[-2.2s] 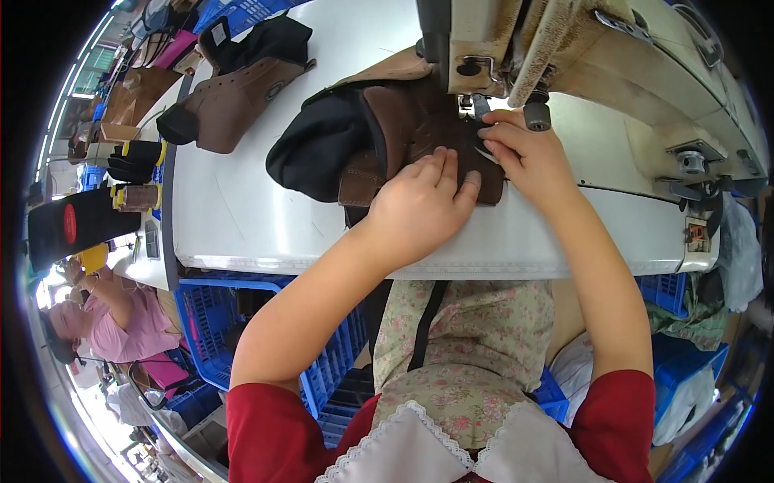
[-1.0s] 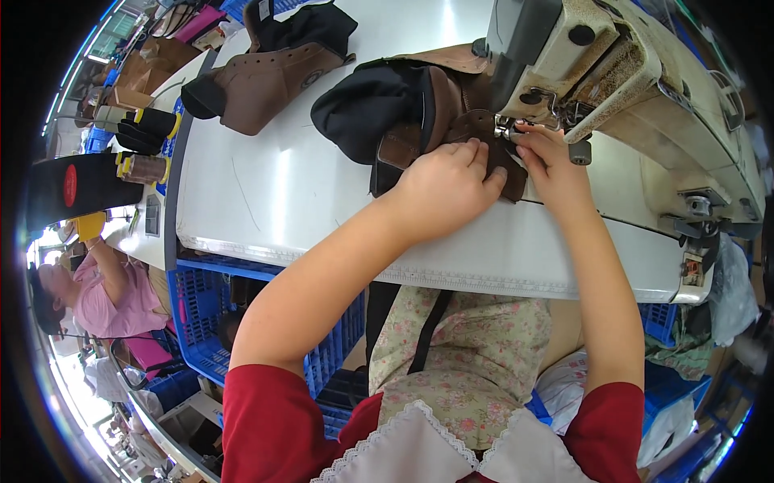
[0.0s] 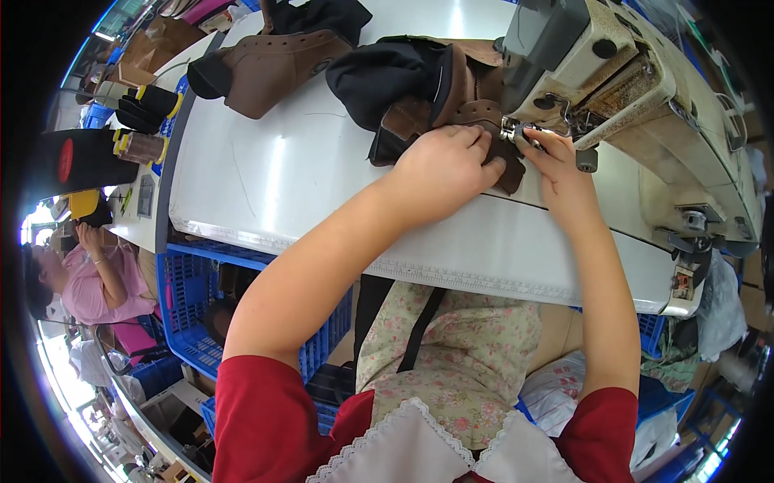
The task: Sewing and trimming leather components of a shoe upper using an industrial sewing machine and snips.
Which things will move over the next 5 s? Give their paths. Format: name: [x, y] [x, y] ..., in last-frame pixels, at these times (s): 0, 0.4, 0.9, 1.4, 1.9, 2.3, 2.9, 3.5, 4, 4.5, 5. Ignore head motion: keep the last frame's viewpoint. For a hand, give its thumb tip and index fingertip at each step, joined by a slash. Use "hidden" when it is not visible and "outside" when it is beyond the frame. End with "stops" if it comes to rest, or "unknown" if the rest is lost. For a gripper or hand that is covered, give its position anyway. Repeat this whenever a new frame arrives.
brown leather shoe upper with black lining: [433, 97] [441, 85] [436, 77] [442, 66] [435, 63] [443, 67] [446, 68] [450, 59] [440, 52] [434, 46] [423, 39]
left hand: [477, 178]/[498, 159] [465, 169]/[495, 150] [467, 161]/[491, 144] [456, 146]/[488, 135] [489, 162]/[492, 146] [476, 159]/[488, 148] [476, 160]/[485, 147] [469, 148]/[482, 140] [465, 148]/[477, 136] [465, 152]/[479, 139] [461, 153]/[477, 138]
right hand: [548, 168]/[521, 144] [545, 166]/[518, 142] [546, 159]/[518, 143] [540, 162]/[516, 138] [546, 147]/[519, 134] [540, 154]/[516, 141] [535, 160]/[513, 143] [538, 155]/[513, 136] [535, 154]/[509, 130] [533, 158]/[507, 133] [527, 152]/[511, 135]

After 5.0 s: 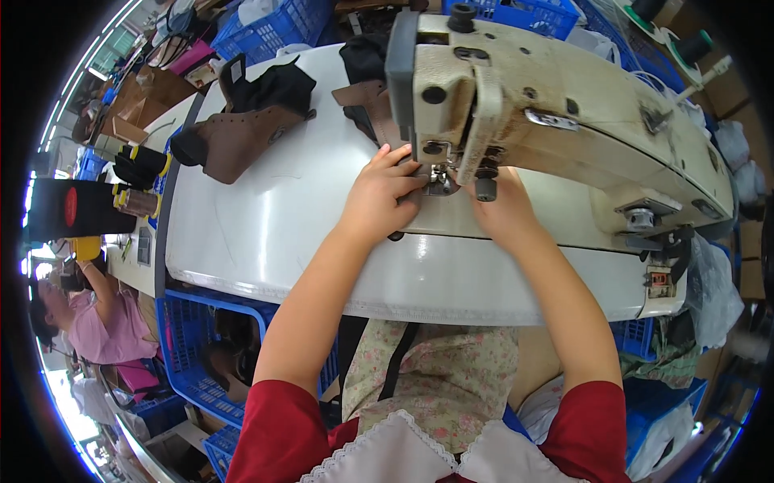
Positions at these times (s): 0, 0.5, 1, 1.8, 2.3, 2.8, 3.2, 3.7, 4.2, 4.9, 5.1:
brown leather shoe upper with black lining: [369, 97] [347, 93] [348, 93] [341, 93] [373, 134] [401, 174] [325, 169] [350, 161] [323, 175] [303, 187] [305, 187]
orange-handled thread snips: [659, 280] [659, 280] [659, 280] [659, 280] [659, 280] [651, 284] [561, 315] [419, 194] [491, 237] [485, 263] [484, 269]
left hand: [413, 197]/[426, 181] [409, 193]/[419, 178] [409, 190]/[420, 176] [407, 191]/[415, 179] [370, 183]/[397, 158] [398, 160]/[403, 153] [388, 203]/[381, 171] [423, 211]/[417, 181] [377, 211]/[370, 182] [350, 248]/[349, 209] [351, 245]/[352, 210]
right hand: [476, 187]/[458, 173] [711, 262]/[719, 252] [702, 236]/[706, 233] [716, 225]/[715, 224] [701, 262]/[704, 255] [653, 292]/[654, 278] [586, 288]/[573, 285] [392, 180]/[451, 142] [469, 217]/[476, 199] [421, 212]/[408, 187] [424, 211]/[411, 186]

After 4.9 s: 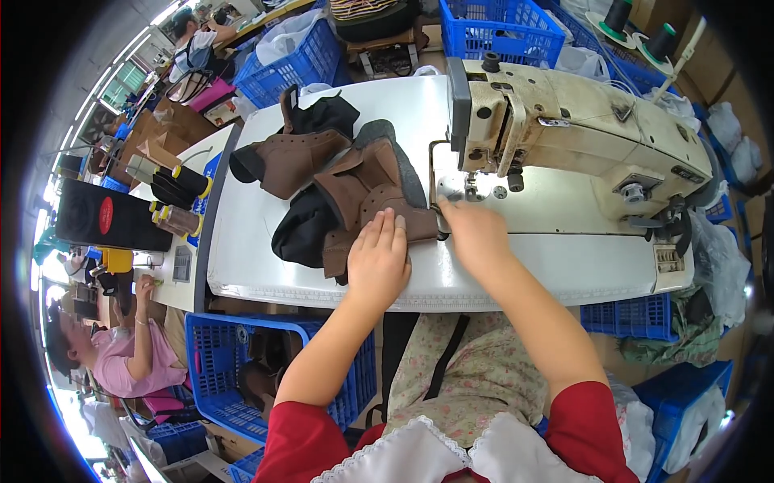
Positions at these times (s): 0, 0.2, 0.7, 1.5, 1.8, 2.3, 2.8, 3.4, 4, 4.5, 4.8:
brown leather shoe upper with black lining: [353, 203] [355, 203] [325, 243] [340, 286] [348, 294] [352, 296] [354, 301] [265, 386] [238, 382] stops
brown leather shoe upper with black lining: [294, 151] [294, 151] [294, 151] [294, 151] [294, 151] [294, 151] [294, 151] [294, 151] [294, 151] [276, 177] [345, 372]
orange-handled thread snips: [523, 237] [522, 242] [521, 255] [485, 298] [472, 294] [479, 295] [479, 299] [510, 298] [515, 263] [523, 271] [498, 290]
left hand: [399, 253]/[398, 219] [400, 252]/[401, 219] [255, 282]/[260, 230] [257, 343]/[248, 294] [263, 355]/[252, 308] [264, 363]/[257, 314] [263, 369]/[254, 322] [223, 422]/[217, 394] [256, 242]/[251, 234] [226, 198]/[226, 185] [241, 317]/[244, 279]
right hand: [458, 219]/[445, 199] [461, 218]/[447, 199] [501, 271]/[513, 226] [495, 313]/[493, 275] [495, 309]/[485, 274] [498, 310]/[485, 279] [487, 311]/[482, 281] [502, 310]/[505, 276] [508, 276]/[510, 250] [509, 286]/[512, 264] [497, 316]/[478, 281]

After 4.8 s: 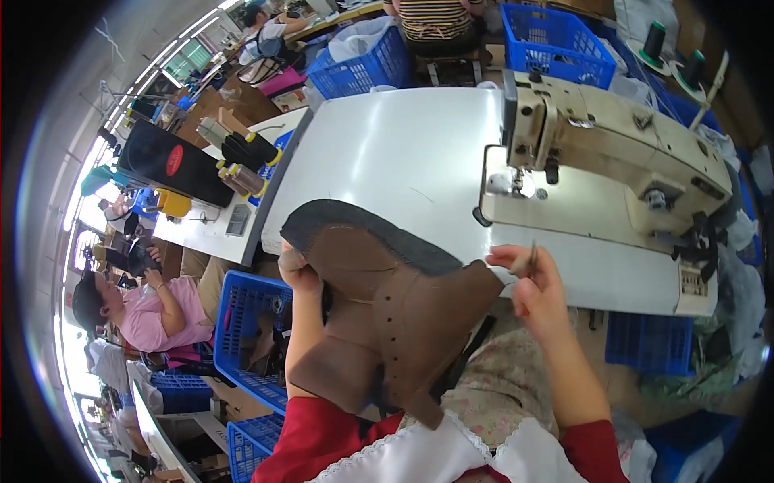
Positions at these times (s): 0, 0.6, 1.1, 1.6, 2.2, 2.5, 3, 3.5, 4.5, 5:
brown leather shoe upper with black lining: [387, 308] [436, 330] [458, 316] [458, 315] [443, 305] [445, 304] [454, 300] [464, 306] [472, 375] [489, 375]
orange-handled thread snips: [530, 263] [559, 307] [563, 317] [572, 319] [558, 315] [563, 311] [561, 311] [574, 333] [548, 383] [554, 382]
left hand: [303, 252]/[313, 222] [356, 301]/[381, 289] [396, 295]/[413, 259] [412, 273]/[425, 258] [410, 217]/[423, 209] [415, 216]/[429, 210] [419, 234]/[429, 220] [430, 249]/[438, 240] [520, 367]/[514, 352] [539, 364]/[528, 352]
right hand: [526, 281]/[514, 259] [529, 321]/[535, 311] [531, 328]/[542, 318] [542, 329]/[552, 321] [552, 307]/[527, 291] [555, 304]/[533, 283] [535, 326]/[533, 318] [545, 342]/[558, 321] [526, 388]/[533, 374] [567, 394]/[560, 372]

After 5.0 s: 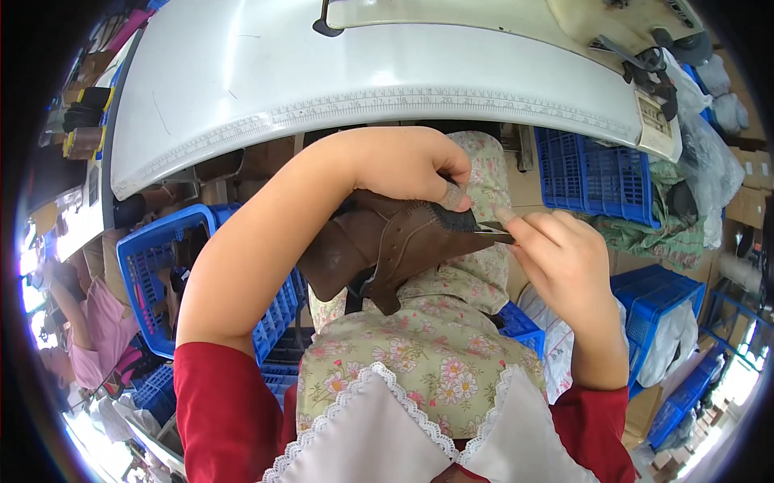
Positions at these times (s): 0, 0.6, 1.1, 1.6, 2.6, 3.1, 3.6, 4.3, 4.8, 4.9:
orange-handled thread snips: [498, 233] [496, 233] [496, 235] [493, 238] [493, 236] [484, 237] [483, 236] [477, 234] stops
right hand: [524, 249]/[504, 216] [526, 245]/[509, 218] [528, 246]/[508, 220] [524, 243]/[496, 222] [521, 250]/[497, 221] [518, 251]/[498, 229] [519, 253]/[493, 223] [513, 249]/[488, 223] stops

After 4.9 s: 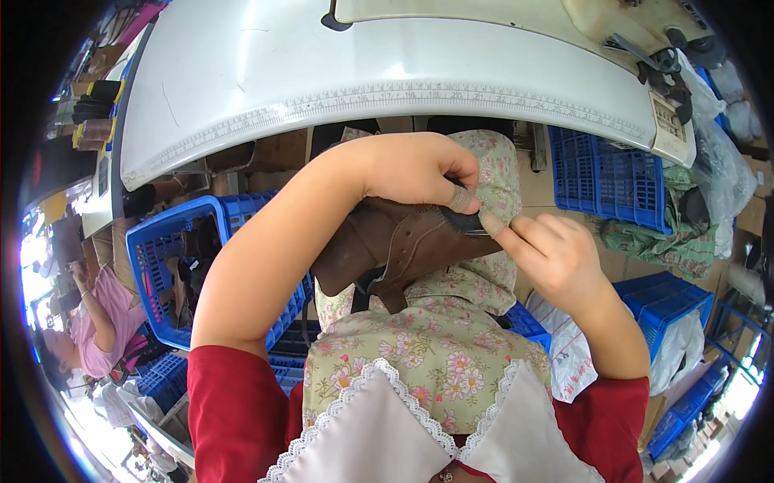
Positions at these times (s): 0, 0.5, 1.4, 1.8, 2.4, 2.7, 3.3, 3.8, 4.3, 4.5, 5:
brown leather shoe upper with black lining: [406, 245] [408, 247] [410, 248] [406, 249] [386, 238] [384, 239] [388, 230] stops
orange-handled thread snips: [481, 232] [486, 232] [483, 233] [509, 251] [499, 265] [496, 264] [492, 229] [486, 228] [483, 230] [476, 228] [471, 230]
left hand: [478, 213]/[455, 198] [477, 213]/[455, 201] [477, 216]/[457, 201] [475, 212]/[455, 194] [399, 210]/[400, 159] [393, 214]/[393, 167] [415, 186]/[422, 171] [422, 184]/[427, 172] [423, 187]/[429, 173] stops
right hand: [521, 251]/[493, 220] [523, 252]/[497, 219] [521, 255]/[492, 223] [516, 265]/[506, 225] [485, 291]/[474, 252] [482, 285]/[471, 246] [505, 246]/[500, 208] [501, 246]/[494, 212] [493, 246]/[488, 213] [490, 245]/[484, 216] [493, 250]/[481, 224]

